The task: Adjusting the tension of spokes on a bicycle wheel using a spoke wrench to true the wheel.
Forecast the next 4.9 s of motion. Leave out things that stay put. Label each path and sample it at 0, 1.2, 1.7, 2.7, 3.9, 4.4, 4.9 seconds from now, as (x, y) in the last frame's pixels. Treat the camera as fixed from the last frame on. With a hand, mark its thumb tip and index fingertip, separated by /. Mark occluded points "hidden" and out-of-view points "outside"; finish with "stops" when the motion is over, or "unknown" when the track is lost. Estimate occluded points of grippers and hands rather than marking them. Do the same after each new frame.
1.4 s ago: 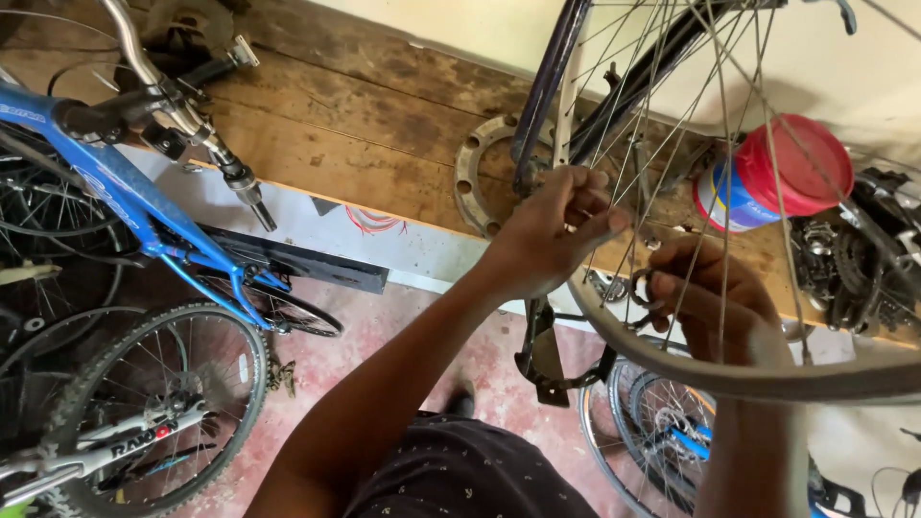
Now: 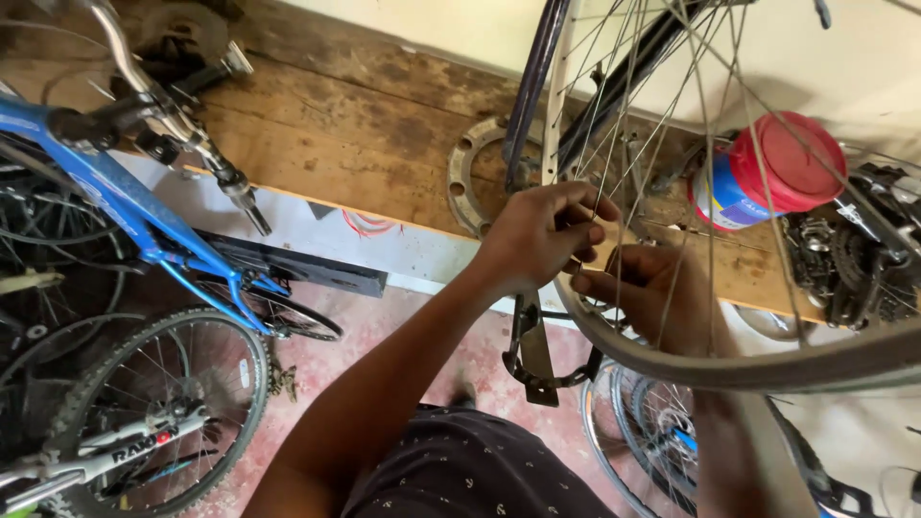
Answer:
silver spoked bicycle wheel: (727, 194) (760, 328) (685, 262) (677, 268) (673, 269) (672, 260) (676, 220)
round metal spoke wrench: hidden (696, 328) (695, 341) (676, 350) (671, 345) (691, 343) (687, 317)
left hand: (598, 229)/(611, 216) (759, 281)/(741, 260) (638, 248)/(617, 237) (652, 278)/(665, 246) (645, 290)/(676, 284) (639, 291)/(654, 264) (626, 285)/(625, 253)
right hand: (577, 282)/(609, 303) (701, 320)/(692, 334) (697, 333)/(688, 343) (678, 344)/(671, 356) (677, 341)/(668, 351) (704, 341)/(680, 321) (682, 309)/(678, 281)

